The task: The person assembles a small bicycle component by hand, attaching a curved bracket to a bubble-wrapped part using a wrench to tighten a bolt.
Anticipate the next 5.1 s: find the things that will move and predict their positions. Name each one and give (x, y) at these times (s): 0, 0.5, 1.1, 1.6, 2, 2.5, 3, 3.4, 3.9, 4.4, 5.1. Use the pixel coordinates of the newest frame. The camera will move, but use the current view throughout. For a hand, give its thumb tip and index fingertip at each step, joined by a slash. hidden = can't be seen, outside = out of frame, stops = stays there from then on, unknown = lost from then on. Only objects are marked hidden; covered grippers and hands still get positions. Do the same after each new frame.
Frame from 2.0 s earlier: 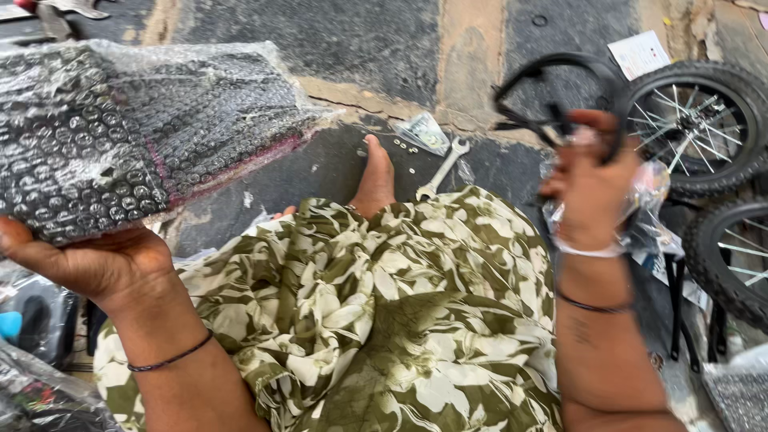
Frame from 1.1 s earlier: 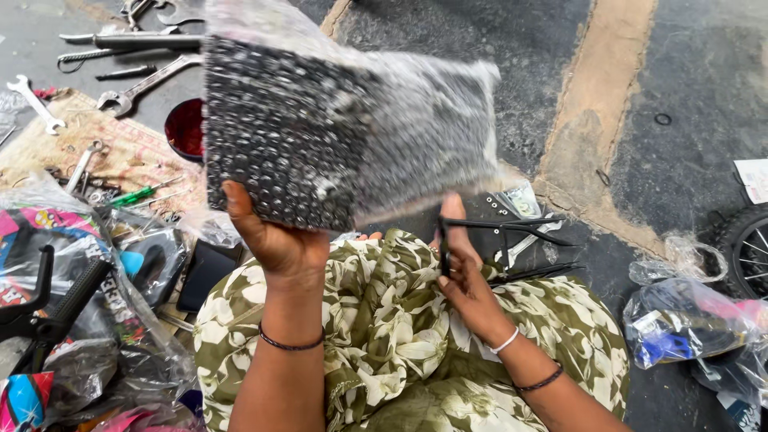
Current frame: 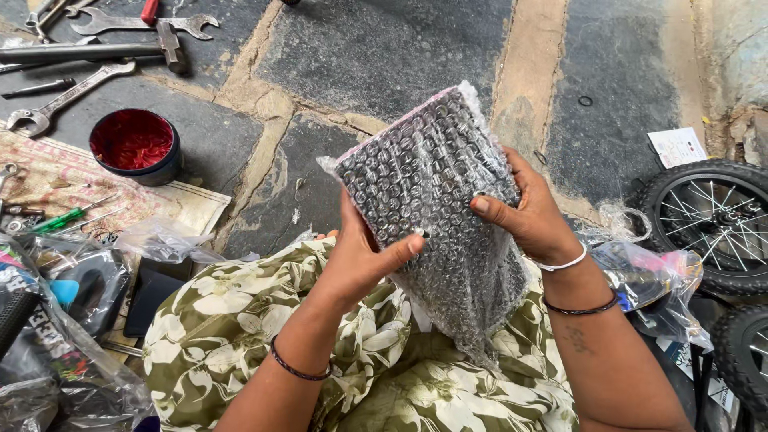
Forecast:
bubble-wrapped black and pink seat pad: (432, 204) (426, 207) (423, 203) (418, 200) (421, 201) (422, 205) (629, 164) (655, 169) (648, 209) (721, 190) (555, 137)
curved black metal bracket: hidden hidden hidden hidden hidden hidden (435, 229) (430, 232) (453, 224) (565, 252) (614, 294)
left hand: (414, 235)/(351, 173) (407, 225)/(363, 171) (402, 223)/(356, 171) (401, 225)/(348, 172) (401, 225)/(351, 174) (399, 227)/(350, 168) (362, 206)/(334, 162) (381, 231)/(380, 238) (384, 232)/(398, 220) (527, 196)/(529, 186) (511, 232)/(497, 221)
right hand: (476, 204)/(481, 147) (478, 217)/(513, 154) (493, 209)/(498, 188) (467, 219)/(470, 202) (467, 248)/(465, 200) (483, 207)/(466, 165) (652, 221)/(652, 161) (685, 230)/(724, 178) (650, 257)/(686, 207) (737, 227)/(761, 203) (636, 189)/(641, 138)

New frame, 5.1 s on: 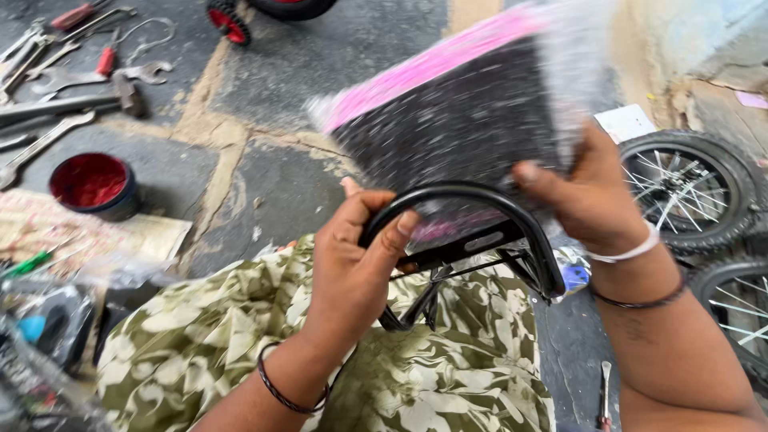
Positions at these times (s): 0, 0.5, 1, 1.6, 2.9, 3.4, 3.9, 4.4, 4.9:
bubble-wrapped black and pink seat pad: (456, 132) (309, 179) (311, 205) (332, 185) (360, 170) (360, 169) (343, 174) (352, 173) (349, 181)
curved black metal bracket: (462, 246) (310, 279) (290, 278) (321, 241) (370, 200) (361, 197) (348, 194) (347, 198) (343, 203)
left hand: (410, 215)/(406, 209) (293, 259)/(295, 248) (290, 248)/(288, 247) (350, 313)/(251, 222) (362, 232)/(286, 188) (362, 229)/(282, 187) (335, 223)/(279, 196) (333, 220)/(286, 190) (321, 216)/(318, 194)
right hand: (527, 168)/(529, 124) (373, 190)/(364, 146) (370, 216)/(363, 170) (382, 195)/(376, 145) (412, 163)/(432, 167) (415, 173)/(413, 140) (402, 170)/(400, 147) (398, 172)/(395, 148) (395, 178)/(392, 156)

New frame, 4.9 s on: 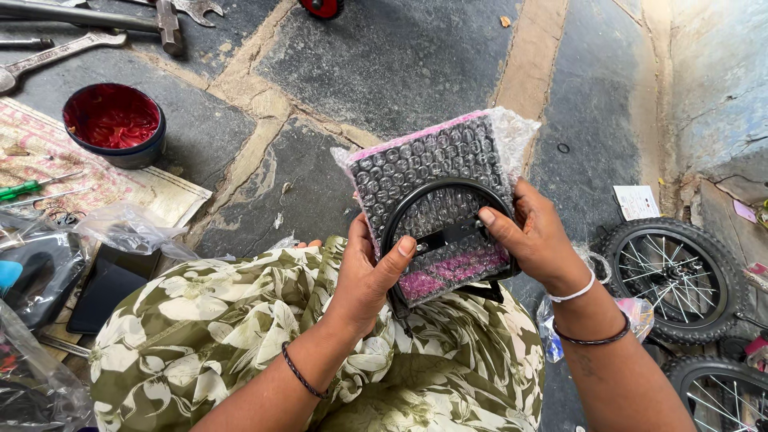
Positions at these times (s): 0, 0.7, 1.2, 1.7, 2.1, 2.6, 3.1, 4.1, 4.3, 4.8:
bubble-wrapped black and pink seat pad: (434, 204) (426, 212) (424, 208) (416, 202) (390, 199) (376, 189) (389, 180) (301, 190) (320, 191) (345, 188)
curved black metal bracket: (446, 238) (443, 244) (440, 238) (429, 232) (405, 222) (395, 224) (411, 231) (319, 210) (335, 212) (375, 209)
small silver bolt: hidden hidden hidden hidden hidden hidden hidden (430, 235) (440, 228) (468, 202)
left hand: (407, 239)/(391, 205) (395, 240)/(397, 206) (392, 229)/(388, 201) (383, 221)/(383, 198) (347, 201)/(356, 192) (350, 205)/(355, 193) (369, 216)/(370, 201) (248, 190)/(272, 180) (265, 193)/(289, 185) (307, 208)/(326, 204)
right hand: (487, 216)/(482, 187) (481, 221)/(485, 211) (483, 224)/(465, 187) (470, 219)/(457, 181) (448, 205)/(462, 151) (384, 238)/(381, 231) (395, 221)/(394, 212) (432, 228)/(434, 224) (435, 236)/(442, 228) (475, 196)/(480, 192)

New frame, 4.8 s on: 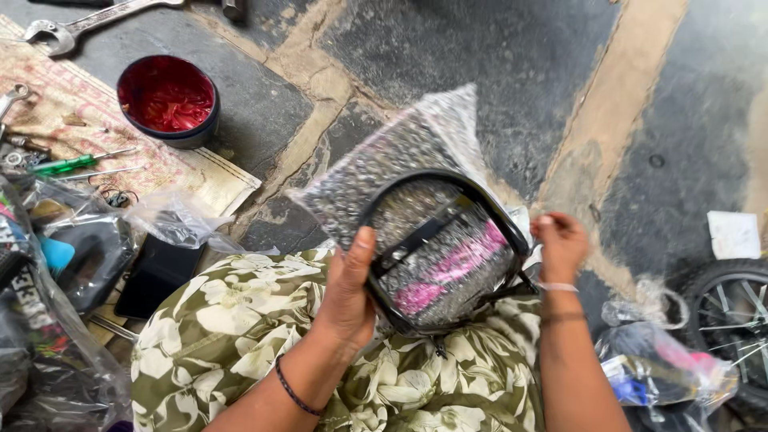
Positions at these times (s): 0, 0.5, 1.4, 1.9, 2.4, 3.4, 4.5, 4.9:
bubble-wrapped black and pink seat pad: (408, 210) (424, 237) (429, 244) (428, 243) (426, 242) (421, 243) (415, 234) (413, 233)
curved black metal bracket: (438, 240) (451, 272) (456, 285) (456, 284) (454, 281) (448, 285) (440, 272) (440, 267)
small silver bolt: (535, 223) (506, 243) (492, 260) (489, 258) (483, 262) (480, 258) (461, 248) (468, 240)
left hand: (364, 232)/(382, 221) (397, 271)/(399, 239) (407, 290)/(413, 243) (409, 289)/(405, 239) (408, 290)/(405, 236) (399, 283)/(396, 233) (388, 267)/(386, 224) (383, 264)/(381, 222)
right hand: (545, 218)/(551, 214) (515, 256)/(515, 245) (491, 268)/(498, 257) (493, 265)/(494, 246) (486, 274)/(489, 250) (485, 267)/(486, 250) (469, 251)/(487, 236) (469, 252)/(472, 234)

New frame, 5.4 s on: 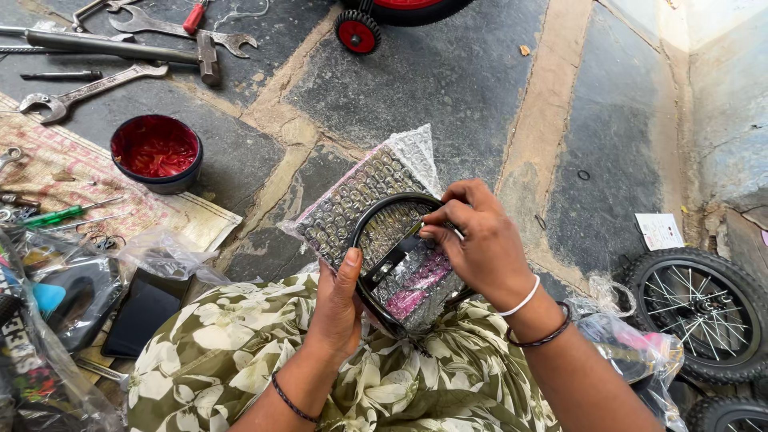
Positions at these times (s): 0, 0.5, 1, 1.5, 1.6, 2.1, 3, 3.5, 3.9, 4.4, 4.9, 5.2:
bubble-wrapped black and pink seat pad: (374, 228) (381, 221) (384, 214) (373, 217) (368, 212) (389, 228) (398, 236) stops
curved black metal bracket: (403, 254) (403, 252) (398, 253) (395, 256) (389, 257) (423, 252) (440, 270) stops
small silver bolt: (421, 227) (430, 215) (417, 218) (407, 223) (404, 224) (439, 223) (462, 248) (464, 255) (462, 251) (461, 247) (461, 244) hidden
small silver bolt: hidden hidden hidden (464, 257) (463, 250) (530, 214) (413, 296) (410, 295) (421, 294) (412, 295) stops
left hand: (355, 253)/(349, 230) (366, 270)/(359, 244) (363, 266)/(364, 239) (349, 271)/(347, 244) (343, 276)/(346, 253) (374, 274)/(353, 235) (400, 303)/(376, 251) stops
right hand: (426, 232)/(429, 219) (436, 222)/(440, 211) (414, 226)/(423, 215) (463, 254)/(466, 252) (458, 254)/(462, 248) (542, 222)/(546, 216) (434, 305)/(415, 287) (440, 306)/(416, 290) (420, 314)/(424, 280) (429, 311)/(417, 292) (426, 311)/(418, 286) (422, 315)/(421, 285)

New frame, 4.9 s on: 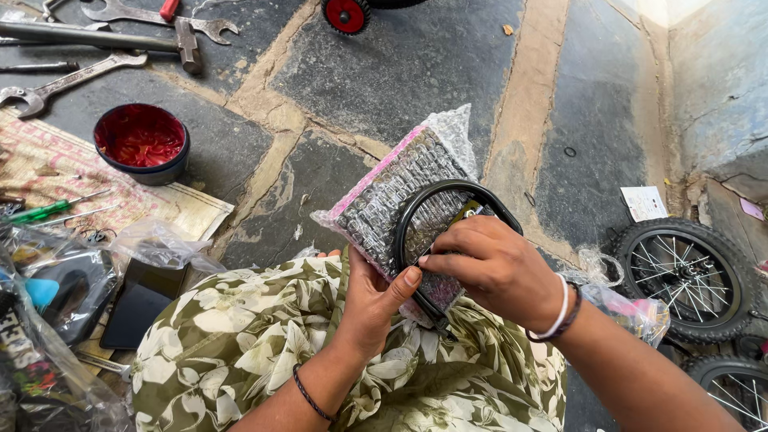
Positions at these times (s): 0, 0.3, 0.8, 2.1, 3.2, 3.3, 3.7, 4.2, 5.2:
bubble-wrapped black and pink seat pad: (406, 208) (407, 212) (403, 206) (393, 204) (389, 208) (387, 205) (398, 210) (389, 209) (385, 205)
curved black metal bracket: (449, 238) (448, 242) (445, 237) (432, 233) (429, 236) (426, 233) (427, 239) (422, 233) (427, 231)
small silver bolt: (469, 215) hidden hidden (456, 209) (449, 210) (443, 207) (448, 210) (444, 203) (443, 204)
small silver bolt: (422, 264) (422, 266) (418, 262) (411, 256) (406, 259) (401, 254) (408, 255) (404, 250) (397, 255)
left hand: (411, 273)/(381, 224) (410, 272)/(382, 226) (405, 270)/(378, 223) (395, 263)/(370, 218) (386, 265)/(364, 223) stops
right hand: (438, 281)/(430, 257) (435, 284)/(433, 255) (433, 270)/(427, 255) (412, 265)/(419, 260) (409, 262)/(413, 252) (400, 259)/(408, 251) (459, 215)/(457, 202) (444, 208)/(454, 193) (408, 259)/(403, 252)

